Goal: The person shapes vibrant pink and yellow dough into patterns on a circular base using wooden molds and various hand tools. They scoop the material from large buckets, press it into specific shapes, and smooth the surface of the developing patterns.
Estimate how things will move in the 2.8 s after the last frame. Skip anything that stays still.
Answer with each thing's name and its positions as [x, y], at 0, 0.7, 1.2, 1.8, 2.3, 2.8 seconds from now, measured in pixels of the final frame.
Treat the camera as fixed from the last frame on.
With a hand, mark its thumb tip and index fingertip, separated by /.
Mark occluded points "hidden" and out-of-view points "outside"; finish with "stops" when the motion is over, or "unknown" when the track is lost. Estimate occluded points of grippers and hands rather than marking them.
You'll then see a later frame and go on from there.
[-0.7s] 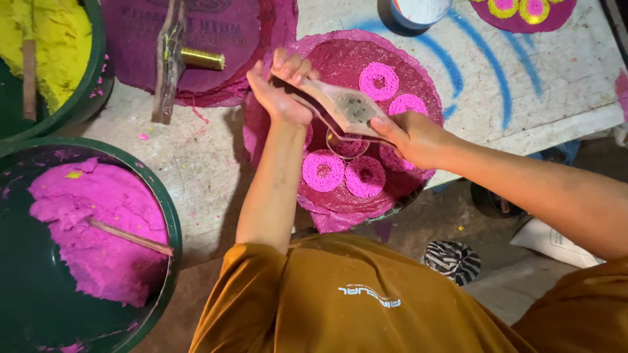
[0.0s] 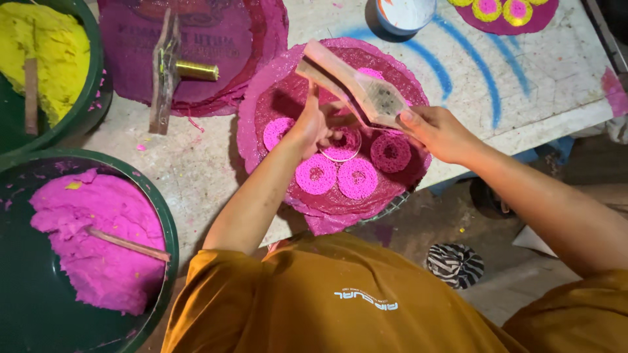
wooden dough press with brass cylinder: [358, 90] [452, 110] [503, 144] [474, 134] [320, 287] outside
thin ring mold: [341, 142] [344, 131] [341, 140] [306, 96] stops
left hand: [310, 80]/[347, 104] [338, 153]/[343, 143] [340, 166]/[343, 109] [387, 185]/[404, 105] [324, 290]/[334, 254] outside/[98, 319]
right hand: [405, 115]/[408, 137] [471, 168]/[429, 157] [505, 199]/[464, 188] [490, 186]/[431, 189] [361, 307]/[342, 243] outside/[167, 352]

